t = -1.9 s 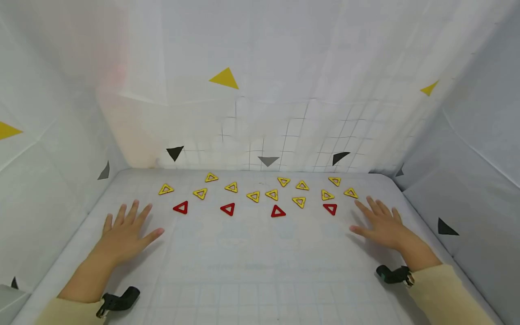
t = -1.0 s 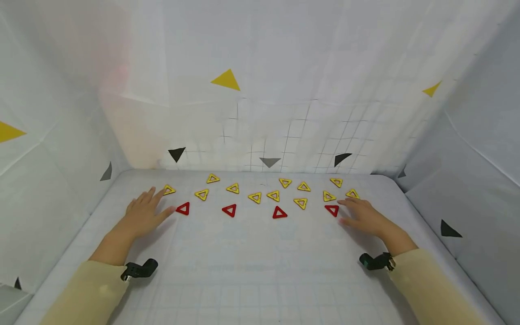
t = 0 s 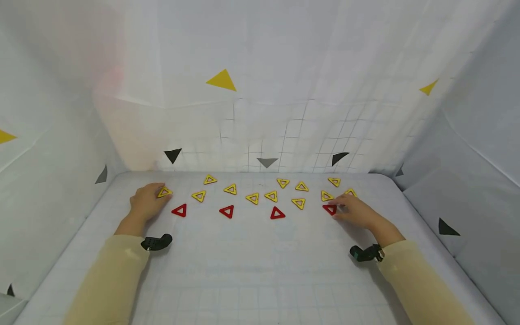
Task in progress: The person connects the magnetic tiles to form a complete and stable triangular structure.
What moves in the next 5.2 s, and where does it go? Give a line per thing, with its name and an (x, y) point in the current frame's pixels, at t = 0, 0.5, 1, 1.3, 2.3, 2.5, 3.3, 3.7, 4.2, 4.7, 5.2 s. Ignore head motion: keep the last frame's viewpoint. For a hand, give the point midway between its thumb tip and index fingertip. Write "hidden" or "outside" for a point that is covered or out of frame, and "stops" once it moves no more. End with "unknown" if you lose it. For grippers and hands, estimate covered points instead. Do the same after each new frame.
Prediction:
yellow triangular magnetic tile: (164, 192) (163, 195) (154, 210) (150, 218) (173, 237) (179, 239) (217, 245) (234, 246) (245, 245) (253, 246) (257, 245)
red triangular magnetic tile: (331, 209) (331, 211) (331, 216) (332, 219) (330, 224) (327, 226) (310, 235) (298, 239) (289, 243) (279, 243) (273, 245)
left hand: (173, 190) (171, 194) (161, 211) (157, 220) (180, 239) (186, 240) (225, 247) (240, 247) (252, 247) (260, 248) (265, 247)
right hand: (336, 211) (336, 213) (336, 220) (336, 222) (333, 226) (330, 228) (314, 236) (302, 239) (293, 244) (282, 245) (277, 246)

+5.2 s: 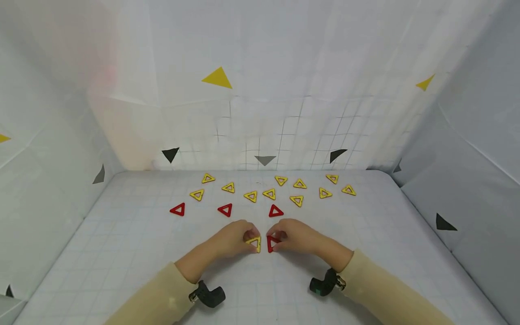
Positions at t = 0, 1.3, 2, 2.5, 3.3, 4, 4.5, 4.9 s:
yellow triangular magnetic tile: (325, 193) (325, 193) (325, 193) (325, 193) (324, 192) (323, 199) (316, 207) (315, 206)
right hand: (275, 244) (270, 246) (275, 246) (306, 219) (328, 192) (325, 202) (321, 209) (316, 208)

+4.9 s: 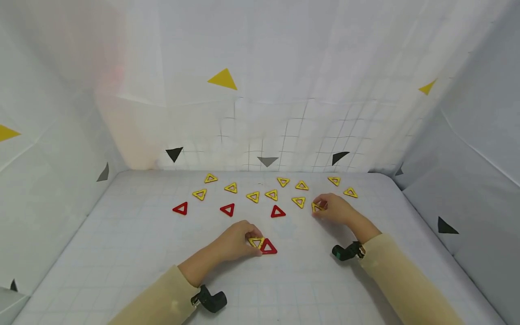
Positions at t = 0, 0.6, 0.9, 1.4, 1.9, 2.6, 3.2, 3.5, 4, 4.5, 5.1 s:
yellow triangular magnetic tile: (317, 208) (313, 214) (307, 222) (289, 237) (279, 241) stops
right hand: (318, 210) (316, 216) (308, 224) (290, 242) (280, 245) (279, 247) (278, 246) (278, 247) (284, 240) (320, 212) (350, 195)

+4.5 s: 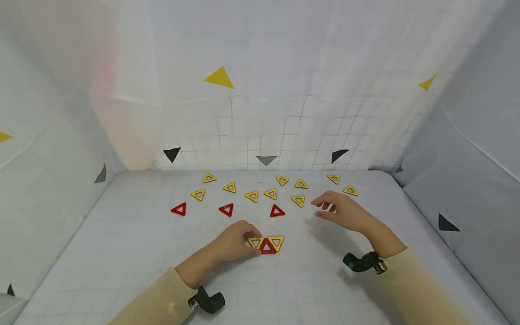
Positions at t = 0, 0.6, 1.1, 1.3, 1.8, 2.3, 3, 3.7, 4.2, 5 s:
yellow triangular magnetic tile: (350, 190) (350, 190) (350, 190) (350, 190) (351, 191) (351, 198) (330, 216) (303, 241) (289, 256) (289, 260)
right hand: (319, 211) (349, 193) (357, 189) (356, 188) (354, 191) (352, 197) (332, 217) (306, 242) (289, 256) (288, 262)

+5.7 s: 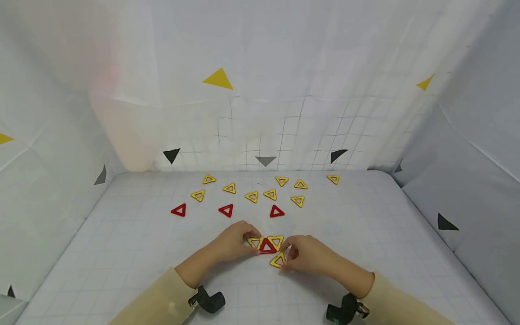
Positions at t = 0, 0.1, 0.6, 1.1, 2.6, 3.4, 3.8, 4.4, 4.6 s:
yellow triangular magnetic tile: (279, 261) (280, 262) (272, 262) (269, 260) stops
right hand: (285, 262) (286, 263) (281, 266) (276, 265) (283, 244) (281, 244) (280, 244) (278, 240) (276, 239)

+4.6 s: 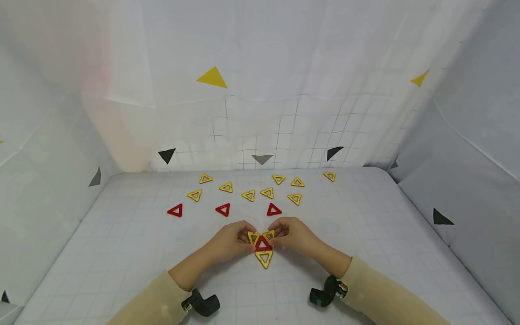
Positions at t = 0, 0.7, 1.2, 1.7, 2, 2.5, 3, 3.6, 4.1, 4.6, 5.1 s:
yellow triangular magnetic tile: (264, 258) (264, 258) (264, 258) (264, 258) (264, 258) (264, 258) (264, 257) (264, 256) (263, 247) stops
right hand: (274, 237) (272, 239) (270, 240) (270, 242) (270, 242) (271, 246) (269, 252) (268, 251) (268, 245) (268, 240) (272, 244)

